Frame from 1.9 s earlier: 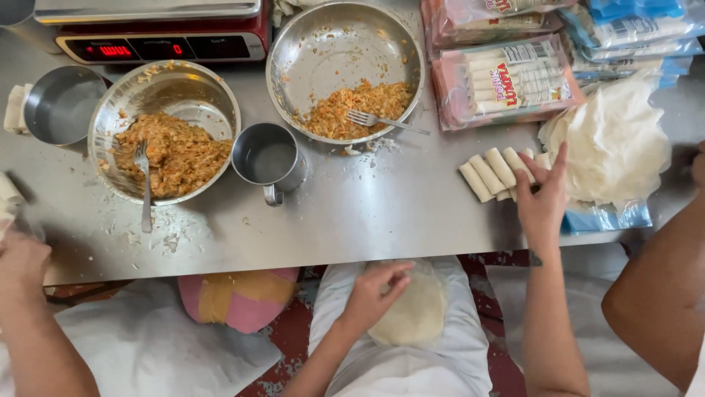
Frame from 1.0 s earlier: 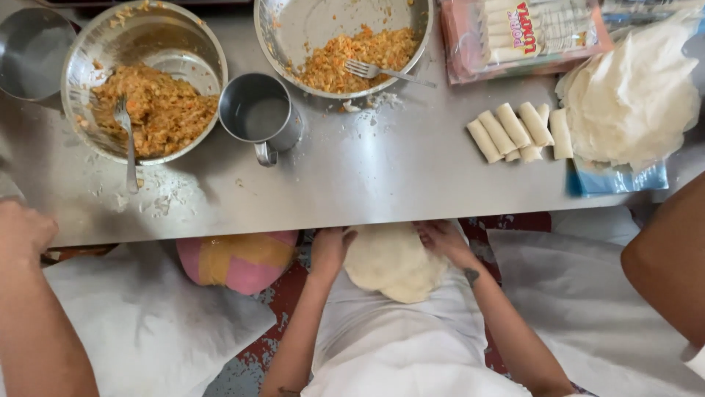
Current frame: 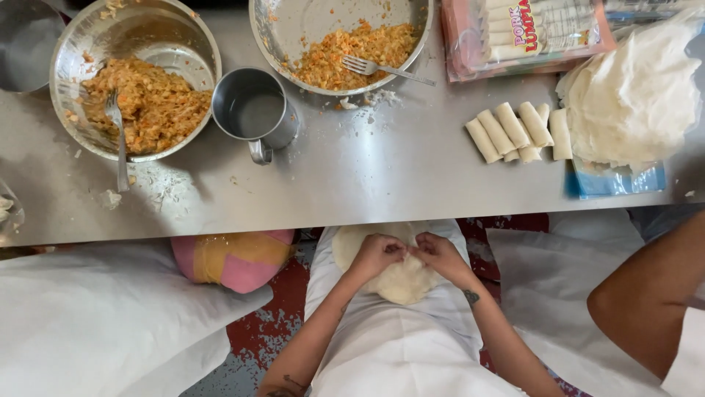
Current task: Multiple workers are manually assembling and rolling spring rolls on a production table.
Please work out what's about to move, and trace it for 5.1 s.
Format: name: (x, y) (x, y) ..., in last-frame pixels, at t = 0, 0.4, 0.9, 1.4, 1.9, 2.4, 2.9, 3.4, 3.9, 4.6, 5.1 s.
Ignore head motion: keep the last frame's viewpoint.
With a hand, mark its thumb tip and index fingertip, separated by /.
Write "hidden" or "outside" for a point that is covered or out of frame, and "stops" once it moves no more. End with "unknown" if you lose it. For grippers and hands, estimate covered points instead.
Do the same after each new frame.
spring roll wrapper: (394, 262) (393, 265) (391, 263) (393, 263) (397, 264) (387, 256) (321, 261) (286, 255) (384, 255) (371, 171) (374, 167)
left hand: (405, 253)/(406, 251) (413, 265)/(408, 255) (396, 248)/(405, 249) (374, 238)/(373, 231) (393, 222)/(388, 225) (356, 220)/(358, 223) (270, 240)/(277, 246) (233, 244)/(245, 257) (372, 273)/(376, 253) (393, 203)/(365, 158) (402, 206)/(398, 202)
right hand: (411, 251)/(414, 246) (413, 259)/(414, 249) (406, 252)/(411, 241) (413, 254)/(406, 239) (403, 236)/(403, 220) (401, 224)/(414, 217) (408, 249)/(415, 240) (407, 248)/(418, 233) (395, 262)/(393, 262) (394, 177)/(390, 150) (238, 150)/(267, 131)

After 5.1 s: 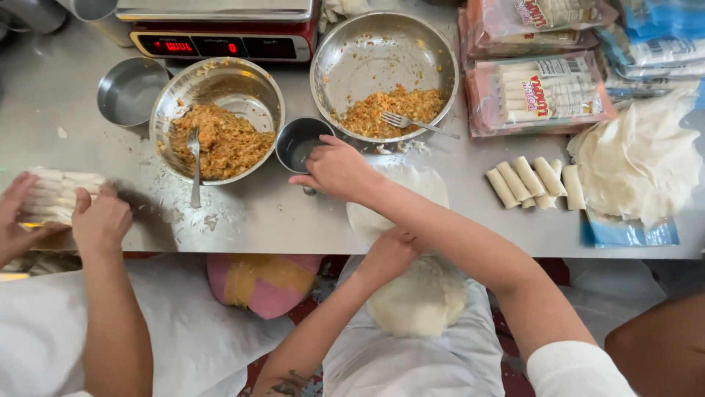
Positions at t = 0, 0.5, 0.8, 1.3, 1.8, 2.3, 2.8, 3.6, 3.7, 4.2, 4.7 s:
spring roll wrapper: (401, 207) (395, 223) (395, 220) (399, 220) (403, 221) (399, 222) (398, 226) (396, 206) (397, 208) (394, 217) (395, 219)
metal fork: (418, 124) (418, 124) (418, 124) (417, 121) (420, 123) (421, 232) (416, 241) (421, 110) stops
left hand: (426, 245)/(423, 240) (416, 276)/(396, 229) (400, 255)/(363, 219) (398, 216)/(386, 188) (406, 164)/(397, 137) (381, 255)/(358, 208) (373, 257)/(379, 222) (395, 215)/(384, 186) (402, 240)/(393, 202) (371, 228)/(374, 227) (370, 222)/(345, 202)
right hand: (290, 182)/(315, 168) (384, 174)/(371, 160) (389, 197)/(373, 174) (425, 128)/(427, 124) (413, 130)/(411, 126) (427, 245)/(422, 241) (416, 242)/(418, 243) (417, 176)/(406, 147) (400, 226)/(396, 191) (431, 222)/(417, 224) (417, 221)/(432, 213)

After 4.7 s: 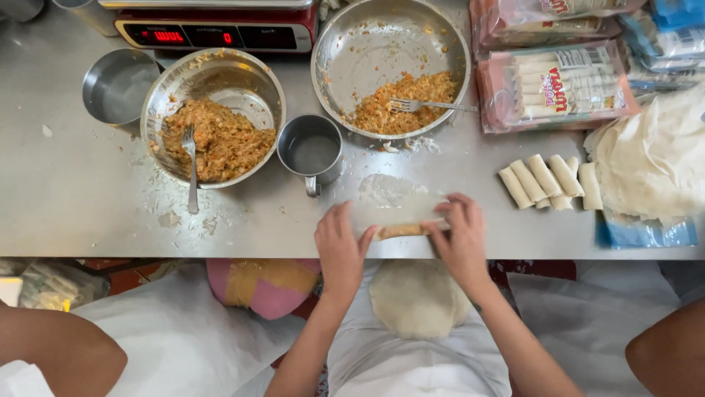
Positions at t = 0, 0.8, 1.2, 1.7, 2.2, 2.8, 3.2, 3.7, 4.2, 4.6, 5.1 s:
spring roll wrapper: (400, 218) (398, 211) (399, 208) (397, 199) (394, 184) (402, 228) (409, 250) (549, 165) stops
left hand: (375, 224)/(349, 204) (409, 243)/(402, 217) (396, 228)/(396, 219) (388, 203)/(393, 198) (386, 181)/(388, 173) (398, 230)/(398, 216) (402, 250)/(401, 226) (442, 313)/(436, 308) (422, 281)/(426, 278) (444, 286)/(438, 278) (413, 285)/(415, 264)
right hand: (424, 222)/(439, 213) (405, 239)/(402, 235) (410, 225)/(409, 218) (411, 200)/(410, 195) (412, 181)/(401, 176) (415, 222)/(411, 205) (423, 263)/(409, 239) (548, 190)/(568, 165) (445, 298)/(447, 281) (464, 287)/(460, 276) (454, 311)/(449, 282)

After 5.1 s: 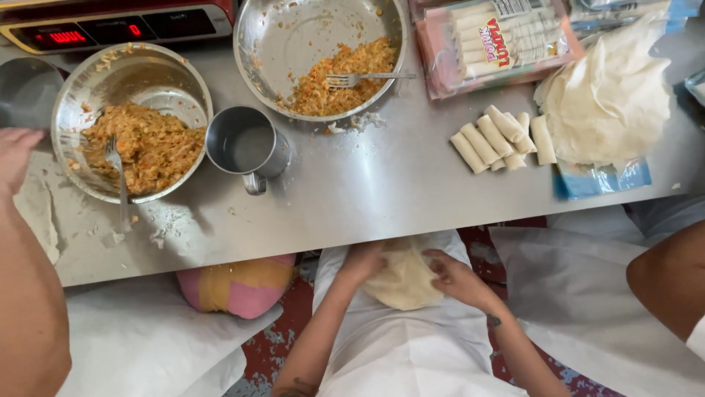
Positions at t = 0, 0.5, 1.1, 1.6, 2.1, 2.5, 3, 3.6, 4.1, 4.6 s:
spring roll wrapper: (403, 272) (381, 268) (390, 266) (396, 272) (398, 271) (397, 272) (396, 274) (344, 276) (320, 268) (380, 252)
left hand: (390, 261)/(389, 240) (336, 249)/(335, 248) (364, 255)/(358, 242) (394, 270)/(394, 257) (398, 268)/(393, 256) (386, 257)/(383, 250) (396, 242)/(385, 235) (288, 259)/(288, 265) (328, 262)/(323, 257) (355, 269)/(350, 257)
right hand: (430, 281)/(423, 253) (426, 241)/(431, 234) (413, 254)/(405, 239) (399, 260)/(402, 241) (400, 272)/(397, 240) (406, 264)/(396, 259) (395, 251)/(405, 246) (415, 254)/(423, 252) (389, 272)/(395, 240) (404, 238)/(403, 240)

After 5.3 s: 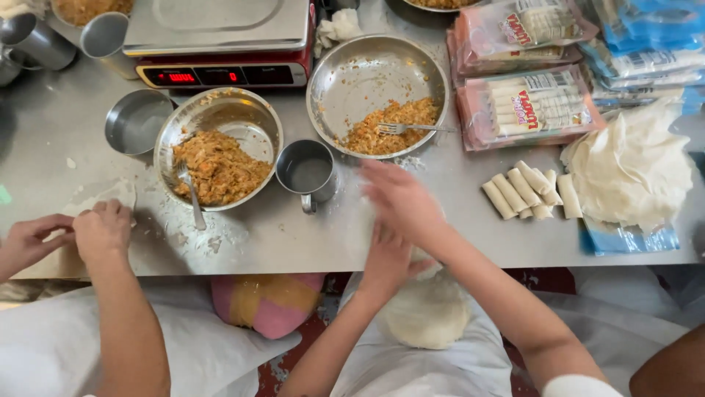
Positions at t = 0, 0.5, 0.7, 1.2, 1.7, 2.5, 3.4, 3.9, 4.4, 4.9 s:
metal fork: (414, 128) (414, 128) (414, 128) (414, 128) (401, 112) (421, 176) (424, 170) (415, 129) stops
left hand: (432, 261)/(414, 219) (418, 270)/(391, 228) (417, 272)/(369, 227) (403, 268)/(360, 226) (379, 175)/(375, 159) (377, 226)/(352, 191) (396, 259)/(389, 258) (405, 257)/(400, 225) (378, 231)/(384, 227) (370, 243)/(357, 248)
right hand: (366, 191)/(361, 170) (321, 176)/(323, 168) (394, 236)/(378, 209) (401, 163)/(401, 153) (406, 113)/(400, 109) (425, 184)/(419, 175) (433, 171)/(431, 174) (401, 248)/(394, 213) (425, 222)/(424, 221) (428, 230)/(448, 235)

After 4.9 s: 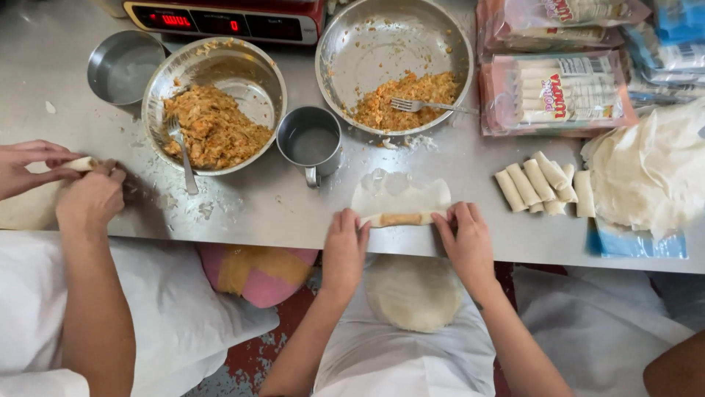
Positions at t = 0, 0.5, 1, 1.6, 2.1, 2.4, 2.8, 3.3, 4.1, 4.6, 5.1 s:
spring roll wrapper: (401, 212) (400, 202) (402, 206) (400, 189) (395, 176) (396, 170) (403, 210) (395, 201) (349, 255) (373, 224) (427, 211)
pink lumpia package: (571, 11) (571, 11) (571, 11) (571, 11) (571, 11) (571, 11) (571, 11) (571, 11) (499, 109) (427, 231) (427, 231)
left hand: (371, 224)/(357, 228) (407, 233)/(408, 223) (397, 226)/(398, 213) (393, 193)/(396, 186) (387, 171)/(387, 165) (398, 177)/(395, 173) (392, 207)/(397, 195) (385, 202)/(388, 172) (354, 250)/(371, 259) (379, 224)/(393, 223) (434, 199)/(445, 182)
right hand: (432, 217)/(452, 223) (415, 220)/(415, 214) (414, 223)/(413, 213) (408, 190)/(406, 183) (410, 171)/(402, 166) (400, 180)/(396, 170) (412, 209)/(414, 183) (416, 208)/(407, 194) (584, 91)/(548, 98) (527, 191)/(522, 189) (521, 182)/(539, 170)

